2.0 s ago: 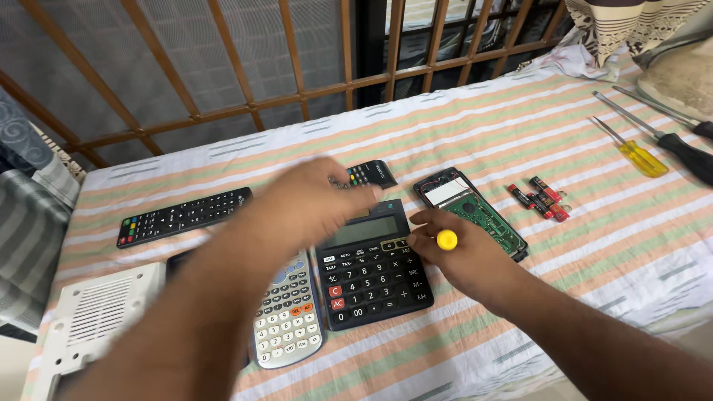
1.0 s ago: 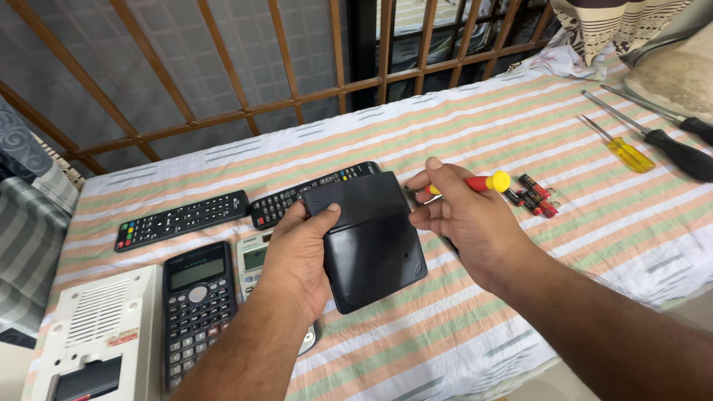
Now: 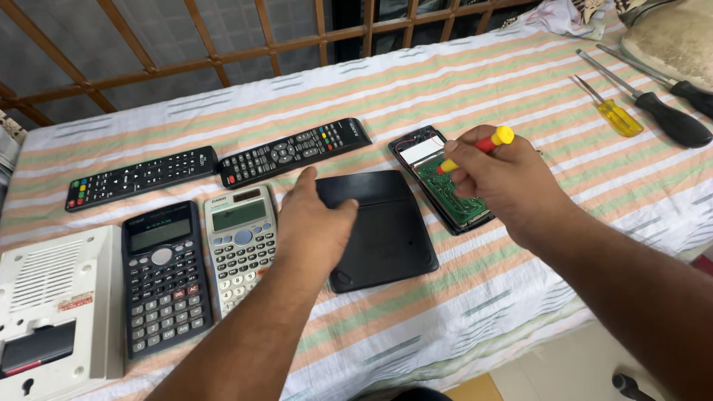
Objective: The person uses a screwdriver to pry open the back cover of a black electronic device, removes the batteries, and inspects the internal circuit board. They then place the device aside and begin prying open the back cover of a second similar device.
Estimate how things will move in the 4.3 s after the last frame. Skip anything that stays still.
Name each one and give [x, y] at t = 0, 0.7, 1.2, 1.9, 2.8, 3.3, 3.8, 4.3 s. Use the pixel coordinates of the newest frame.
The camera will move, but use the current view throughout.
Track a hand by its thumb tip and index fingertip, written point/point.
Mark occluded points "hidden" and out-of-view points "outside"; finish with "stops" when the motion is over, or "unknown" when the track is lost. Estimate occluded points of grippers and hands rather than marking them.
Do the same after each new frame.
red and yellow screwdriver: [470, 153] [436, 142] [427, 133] [426, 135] [420, 136] [411, 136] stops
left hand: [350, 202]/[309, 166] [358, 229]/[345, 186] stops
right hand: [450, 145]/[449, 157] [424, 150]/[427, 149] [421, 145]/[434, 122] [419, 147]/[434, 124] [411, 149]/[428, 129] [397, 130]/[418, 135] [397, 131]/[423, 133] [403, 135]/[421, 134]

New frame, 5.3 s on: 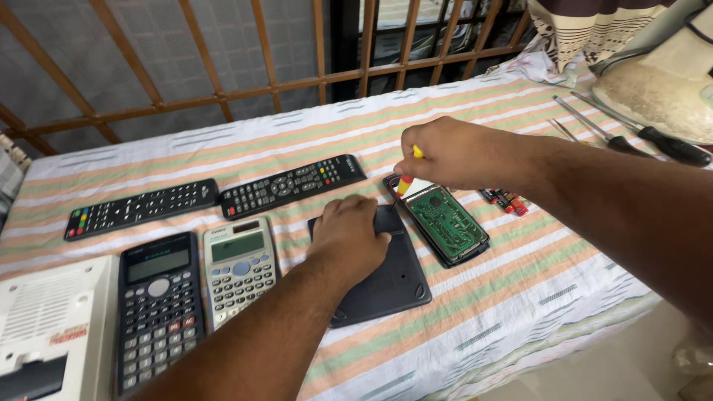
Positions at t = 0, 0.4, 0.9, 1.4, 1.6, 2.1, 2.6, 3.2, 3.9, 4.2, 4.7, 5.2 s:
right hand: [395, 173]/[417, 168] [405, 184]/[409, 174] [393, 179]/[402, 177] [390, 179]/[393, 174] [397, 185]/[399, 177] [389, 177]/[395, 171] [384, 178]/[392, 170] [390, 178]/[398, 168] [396, 184]/[400, 173] [397, 176]/[399, 165] [396, 185]/[394, 175] [397, 185]/[386, 176]

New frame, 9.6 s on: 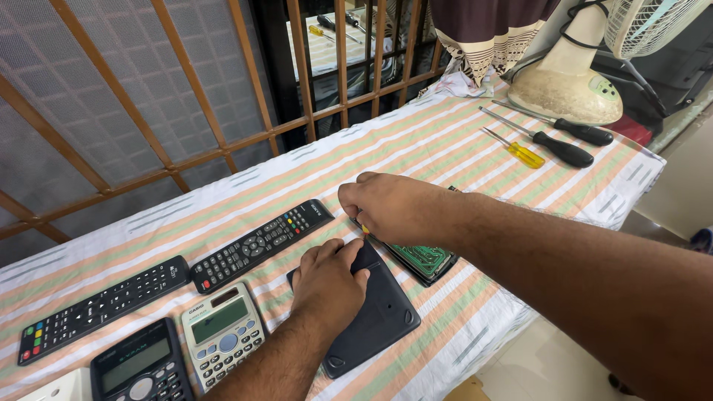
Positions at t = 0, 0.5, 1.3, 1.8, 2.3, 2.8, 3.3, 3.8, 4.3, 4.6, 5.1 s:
left hand: [364, 275]/[357, 243] [364, 275]/[357, 244] [364, 275]/[356, 243] [365, 275]/[357, 243] [364, 276]/[357, 243] [368, 286]/[354, 241] [362, 292]/[347, 251] [360, 298]/[344, 256] [359, 298]/[348, 241] [362, 295]/[353, 240] [364, 295]/[355, 244]
right hand: [362, 222]/[360, 216] [358, 215]/[362, 206] [354, 219]/[358, 215] [365, 226]/[360, 222] [352, 211]/[357, 204] [359, 220]/[354, 218] [353, 218]/[350, 212] [347, 218]/[349, 213] [357, 225]/[346, 218] [360, 211]/[364, 207] [365, 219]/[356, 215]

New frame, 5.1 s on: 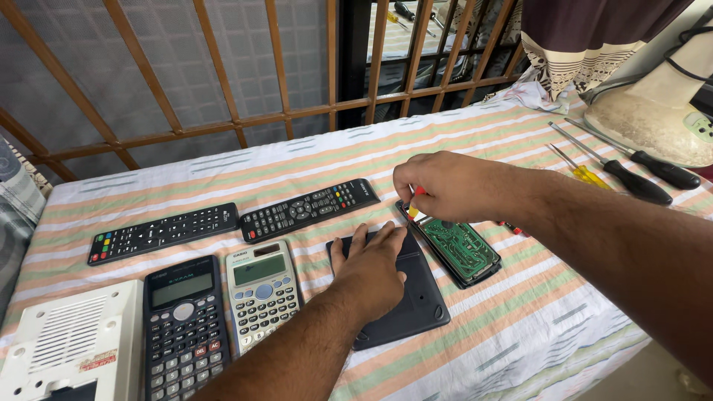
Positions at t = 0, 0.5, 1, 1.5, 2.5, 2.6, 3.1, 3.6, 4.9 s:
right hand: [419, 205]/[409, 199] [413, 200]/[413, 195] [410, 204]/[409, 198] [415, 202]/[414, 199] [411, 200]/[414, 198] [410, 203]/[413, 200] [409, 195]/[411, 193] [407, 195]/[407, 192] [411, 202]/[409, 198]

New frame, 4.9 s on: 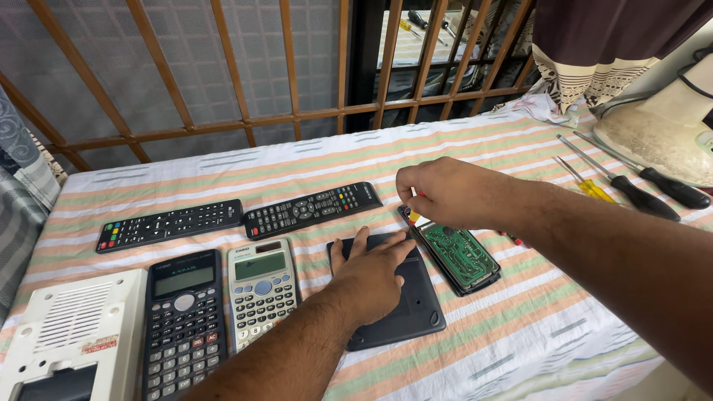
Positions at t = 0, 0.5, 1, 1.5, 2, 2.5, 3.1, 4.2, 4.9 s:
red and yellow screwdriver: [419, 203] [418, 206] [417, 204] [420, 204] [418, 203] [421, 205] [429, 204] stops
right hand: [412, 205]/[410, 200] [419, 213]/[410, 210] [413, 207]/[410, 203] [412, 208]/[409, 203] [406, 201]/[411, 196] [419, 214]/[411, 208] [435, 207]/[412, 205] [439, 209]/[427, 206] [433, 206]/[423, 197]

